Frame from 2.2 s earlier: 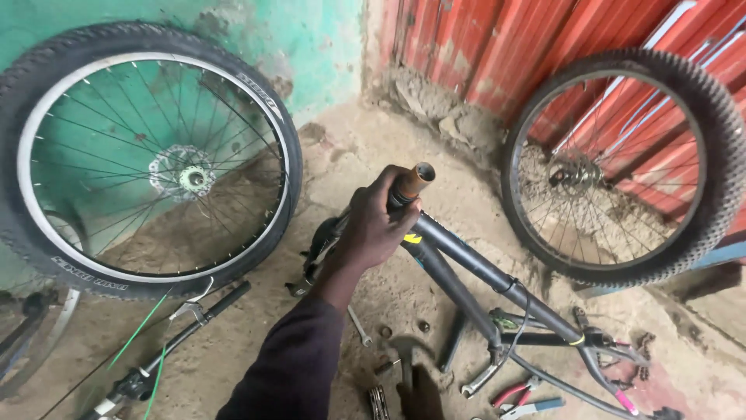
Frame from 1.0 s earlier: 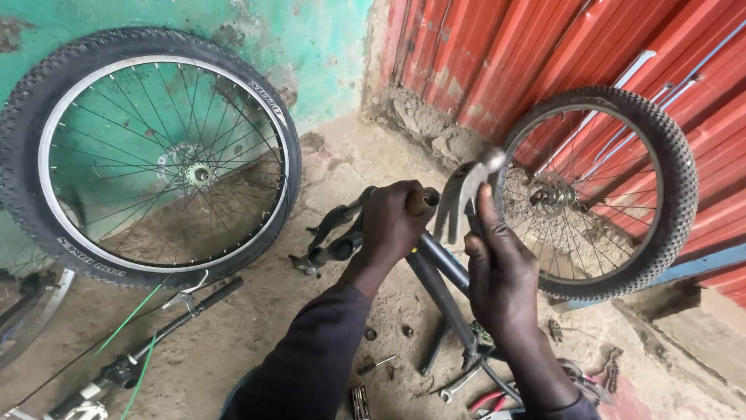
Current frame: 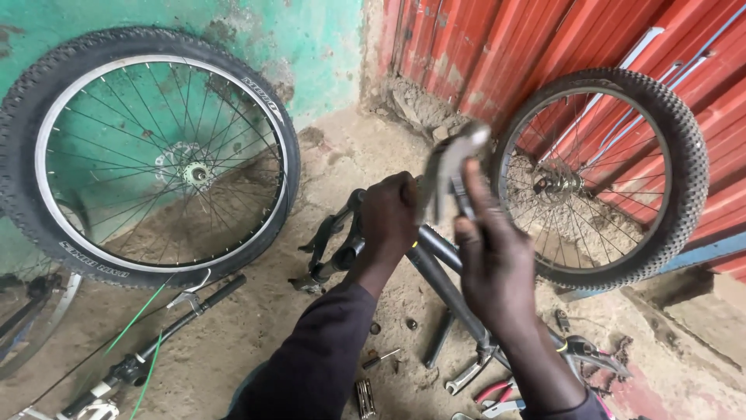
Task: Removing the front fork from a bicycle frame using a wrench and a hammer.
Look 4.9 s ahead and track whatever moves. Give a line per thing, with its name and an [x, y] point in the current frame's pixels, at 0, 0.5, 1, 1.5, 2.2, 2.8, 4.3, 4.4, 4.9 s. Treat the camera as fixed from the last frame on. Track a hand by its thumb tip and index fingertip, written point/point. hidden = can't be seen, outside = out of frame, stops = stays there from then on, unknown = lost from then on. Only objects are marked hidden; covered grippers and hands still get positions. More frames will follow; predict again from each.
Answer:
claw hammer: [462, 192] [442, 203] [529, 180] [449, 201] [451, 196] [504, 212] [417, 416] stops
black bicycle frame: [449, 275] [450, 280] [463, 278] [456, 281] [455, 282] [465, 268] [475, 283] [475, 288] [478, 295]
black suspension fork with rusty steerer: [346, 233] [345, 236] [347, 236] [348, 237] [349, 237] [351, 213] [347, 225] [355, 247] [357, 241]
left hand: [419, 191]/[413, 199] [428, 199]/[418, 197] [429, 190]/[417, 197] [424, 195]/[413, 201] [429, 191]/[416, 197] [433, 204]/[413, 171] [425, 218]/[410, 177] [404, 242]/[375, 191] [358, 206]/[378, 231]
right hand: [455, 216]/[463, 159] [453, 230]/[448, 182] [500, 200]/[509, 167] [473, 220]/[462, 195] [466, 223]/[465, 182] [508, 226]/[517, 183] [424, 259]/[446, 240] [424, 258]/[444, 250] [428, 268]/[446, 267]

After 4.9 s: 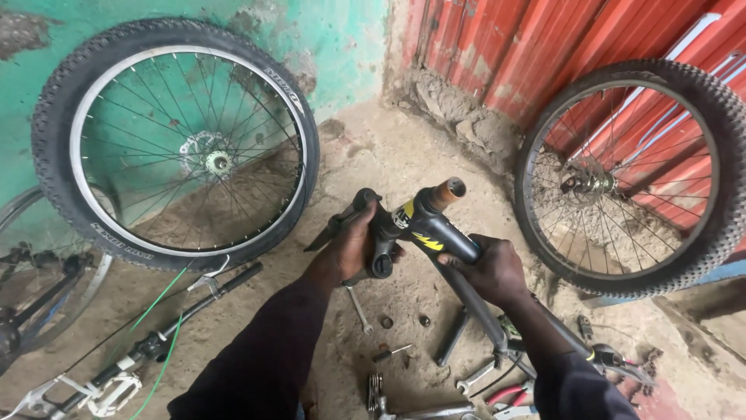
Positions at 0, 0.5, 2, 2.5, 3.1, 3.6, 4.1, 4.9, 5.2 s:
black bicycle frame: [495, 292] [510, 304] [504, 309] [517, 312] [517, 306] [512, 297] [496, 302] [514, 308] [514, 309]
black suspension fork with rusty steerer: [373, 231] [387, 233] [383, 241] stops
left hand: [375, 196]/[394, 223] [404, 203]/[413, 234] [398, 212]/[404, 243] [398, 215]/[401, 244] [399, 220]/[404, 231] [394, 213]/[396, 223] [394, 213]/[398, 225] [396, 217]/[400, 222] [399, 213]/[405, 232]
right hand: [445, 262]/[463, 262] [468, 270]/[487, 274] [450, 285]/[468, 261] [424, 238]/[436, 226] [428, 230]/[445, 214] [419, 219]/[454, 211] [461, 195]/[480, 189] [424, 238]/[444, 225] [425, 230]/[450, 235]

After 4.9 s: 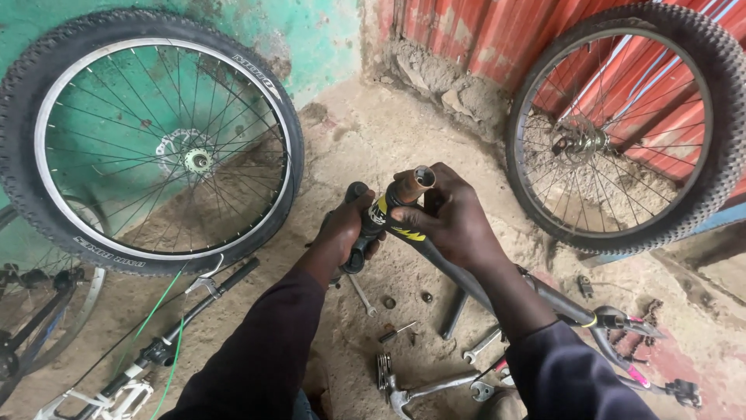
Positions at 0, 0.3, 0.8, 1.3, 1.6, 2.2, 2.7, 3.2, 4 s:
black bicycle frame: [494, 278] [494, 279] [503, 271] [515, 267] [514, 268] [520, 282] [506, 270] [503, 270] [507, 264]
black suspension fork with rusty steerer: [360, 229] [360, 232] [360, 232] [371, 234] [372, 235] [363, 244] [365, 232] [346, 220] [367, 234]
left hand: [367, 201]/[372, 206] [369, 196]/[379, 216] [358, 180]/[352, 194] [407, 199]/[409, 181] [415, 196]/[407, 179] [423, 220]/[426, 200] [429, 196]/[416, 194] [434, 190]/[412, 189] [410, 201]/[405, 179]
right hand: [389, 222]/[409, 204] [388, 213]/[416, 215] [400, 234]/[416, 209] [402, 230]/[415, 209] [401, 229]/[417, 207] [404, 240]/[427, 224] [406, 220]/[430, 225] [409, 222]/[428, 222] [398, 229]/[422, 216]

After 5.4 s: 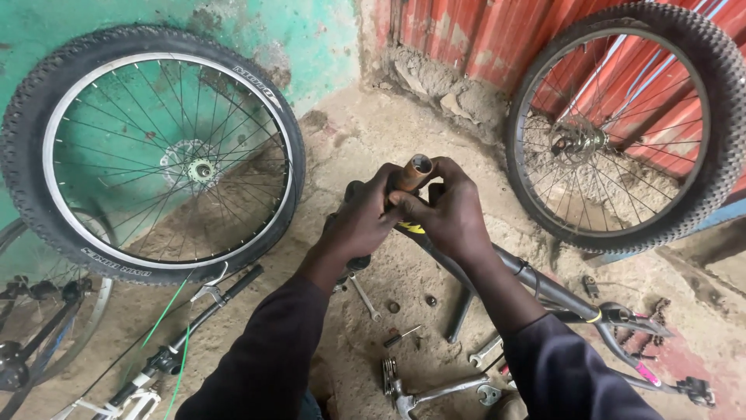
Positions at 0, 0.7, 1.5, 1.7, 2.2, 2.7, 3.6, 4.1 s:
black bicycle frame: [501, 264] [477, 252] [503, 259] [507, 262] [508, 262] [510, 263] [511, 267] [499, 277]
black suspension fork with rusty steerer: [353, 228] [351, 229] [371, 233] stops
dark metal headset ring: hidden hidden [404, 191] [404, 192] [406, 192] [406, 190] [411, 181] [420, 160]
left hand: [410, 206]/[408, 183] [418, 210]/[413, 174] [407, 198]/[408, 165] [396, 195]/[402, 164] [394, 200]/[401, 171] [392, 195]/[399, 174] [398, 186]/[405, 167] [395, 178]/[403, 163]
right hand: [389, 195]/[415, 180] [517, 129]/[501, 136] [421, 192]/[420, 185] [401, 212]/[416, 191] [396, 210]/[414, 195] [398, 208]/[414, 193] [398, 210]/[413, 170] [389, 187]/[412, 158]

